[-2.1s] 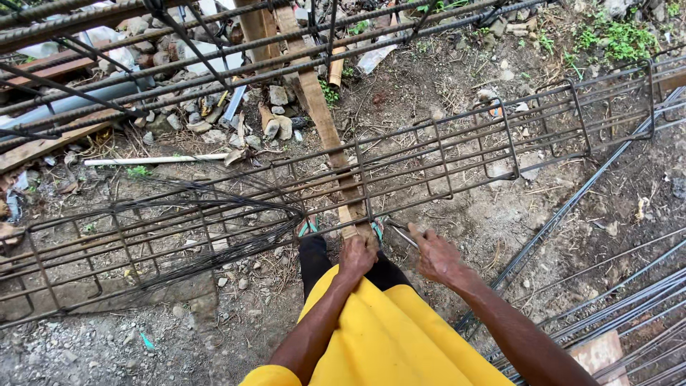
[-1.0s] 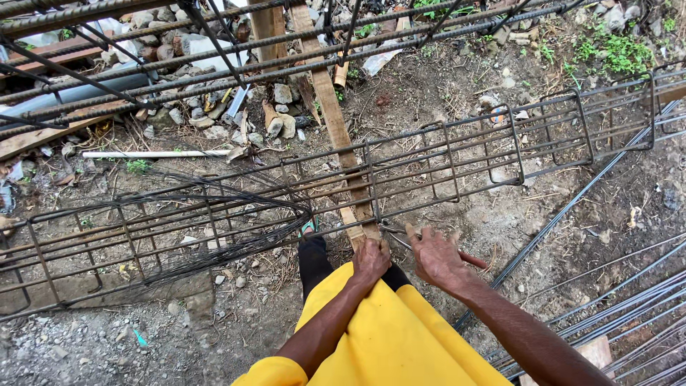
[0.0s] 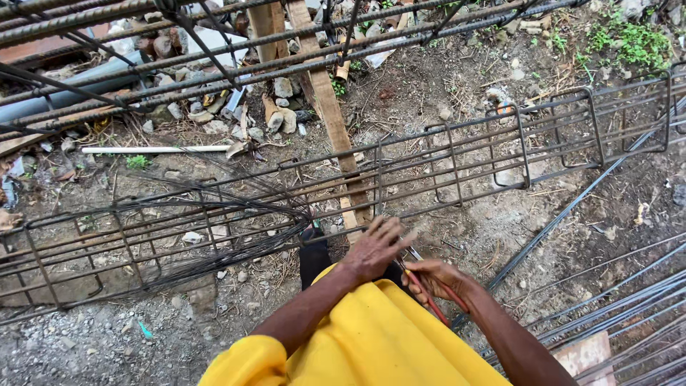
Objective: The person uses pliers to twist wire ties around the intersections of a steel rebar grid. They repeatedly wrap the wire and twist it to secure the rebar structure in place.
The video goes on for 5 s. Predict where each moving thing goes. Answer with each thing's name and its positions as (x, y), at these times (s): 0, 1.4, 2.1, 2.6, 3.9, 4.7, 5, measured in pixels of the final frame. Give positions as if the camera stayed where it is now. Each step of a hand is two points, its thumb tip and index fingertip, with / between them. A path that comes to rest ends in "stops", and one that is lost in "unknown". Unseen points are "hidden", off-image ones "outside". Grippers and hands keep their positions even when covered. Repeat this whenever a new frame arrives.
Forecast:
red-handled pliers: (424, 279) (430, 275) (423, 269) (422, 270) (441, 242) (452, 206) (458, 203)
left hand: (396, 253)/(413, 237) (416, 272)/(439, 258) (428, 278)/(416, 273) (423, 280)/(417, 282) (359, 189)/(360, 191) (399, 157)/(396, 153) (387, 150)/(380, 145)
right hand: (407, 263)/(405, 282) (442, 294)/(431, 276) (430, 289)/(425, 287) (436, 294)/(441, 300) (419, 252)/(416, 237) (434, 190)/(436, 197) (438, 197)/(437, 201)

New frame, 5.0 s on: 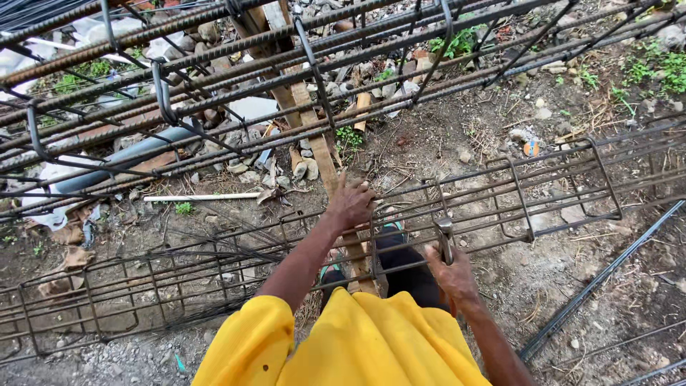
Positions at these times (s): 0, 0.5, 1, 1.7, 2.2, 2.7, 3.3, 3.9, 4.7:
red-handled pliers: (447, 255) (411, 231) (387, 200) (396, 183) (370, 178) (357, 182) (350, 188) (352, 192) (352, 194)
left hand: (377, 204)/(373, 198) (352, 208)/(343, 192) (354, 205)/(336, 200) (343, 206)/(338, 186) (344, 212)/(336, 204) (342, 210)/(337, 203) (345, 201)/(343, 192) (349, 196)/(339, 188) (341, 199)/(343, 197)
right hand: (425, 250)/(428, 252) (395, 233)/(402, 236) (371, 204)/(383, 202) (385, 193)/(384, 190) (360, 189)/(360, 192) (356, 191)/(359, 195) (349, 199)/(352, 197) (357, 209)/(354, 205) (365, 200)/(349, 191)

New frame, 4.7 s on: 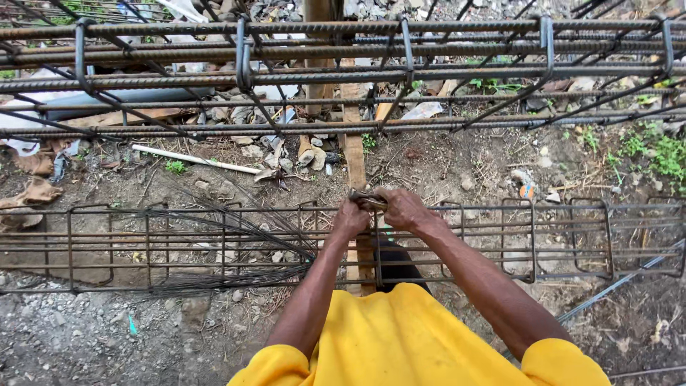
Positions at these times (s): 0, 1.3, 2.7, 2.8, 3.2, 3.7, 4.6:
red-handled pliers: (379, 203) (399, 208) (422, 187) (422, 188) (422, 189) (423, 188) (416, 184)
left hand: (371, 206)/(372, 204) (377, 216)/(370, 206) (378, 214)/(372, 205) (378, 214)/(371, 204) (379, 216)/(373, 206) (384, 231)/(374, 222) (362, 242)/(353, 249)
right hand: (392, 212)/(376, 199) (382, 201)/(384, 204) (434, 196)/(429, 196) (435, 199)/(428, 199) (431, 205)/(427, 203) (429, 190)/(428, 187) (424, 185)/(423, 180)

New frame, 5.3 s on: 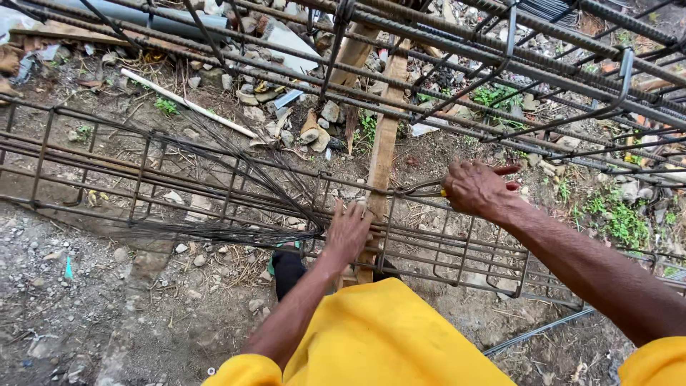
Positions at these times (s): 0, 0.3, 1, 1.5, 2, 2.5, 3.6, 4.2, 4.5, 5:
left hand: (370, 234)/(368, 218) (372, 267)/(359, 260) (368, 281)/(360, 273) (375, 209)/(395, 187) (436, 204)/(436, 166) (430, 191)/(435, 172) (403, 204)/(415, 187) (406, 208)/(396, 188) (401, 211)/(395, 189) (403, 216)/(397, 187)
right hand: (455, 191)/(454, 188) (450, 188)/(452, 187) (451, 192)/(457, 196) (453, 186)/(451, 183) (439, 195)/(450, 195) (458, 178)/(458, 160) (476, 180)/(463, 174) (473, 179)/(464, 174) (469, 182)/(466, 174) (461, 184)/(472, 184)

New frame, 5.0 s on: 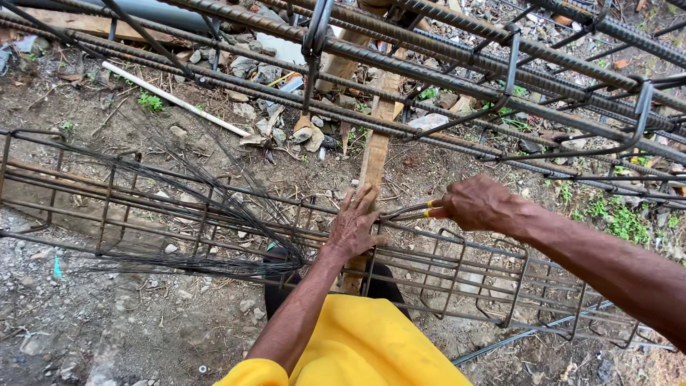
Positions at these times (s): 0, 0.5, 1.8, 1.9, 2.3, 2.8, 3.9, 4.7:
red-handled pliers: (434, 209) (445, 208) (442, 202) (439, 203) (438, 201) (445, 200) (456, 276) outside
left hand: (389, 242)/(384, 211) (454, 205)/(440, 196) (439, 203)/(440, 185) (435, 199)/(432, 189) (439, 220)/(437, 201) (450, 213)/(444, 189) (351, 285)/(355, 271) (284, 269)/(287, 266)
right hand: (450, 218)/(463, 218) (450, 214)/(455, 212) (456, 208)/(466, 203) (450, 208)/(466, 212) (467, 201)/(457, 182) (470, 217)/(460, 189) (448, 309)/(441, 313) outside/(425, 381)

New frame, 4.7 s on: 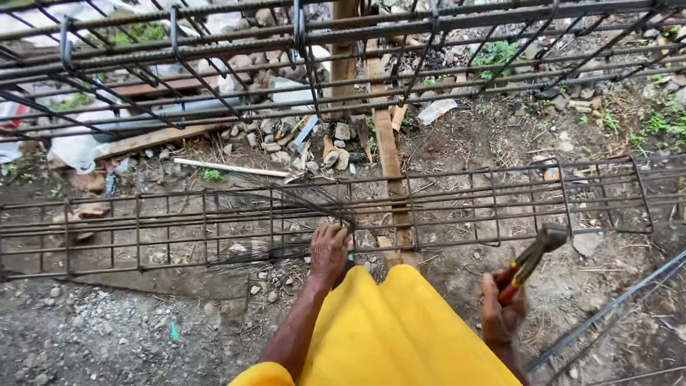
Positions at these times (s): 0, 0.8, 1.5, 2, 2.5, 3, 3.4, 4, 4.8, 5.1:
red-handled pliers: (519, 272) (484, 297) (549, 332) outside outside outside (651, 365) (667, 331) (611, 328) (612, 341)
single thin black tie wire: hidden (453, 282) (467, 307) (588, 372) (568, 357) (685, 345) (590, 289) (601, 277) (567, 281) (567, 285)
left hand: (345, 236)/(346, 233) (450, 304)/(452, 293) (396, 311)/(374, 312) (510, 350)/(477, 358) (563, 359)/(526, 354) (446, 289)/(432, 280) (448, 279)/(424, 245) (487, 255)/(436, 244) (496, 228)/(487, 245) (498, 229)/(495, 230)
right hand: (489, 276)/(490, 274) (456, 280)/(451, 281) (533, 306)/(524, 311) outside outside outside (618, 336)/(606, 329) (633, 315)/(623, 305) (594, 322)/(585, 315) (595, 333)/(588, 322)

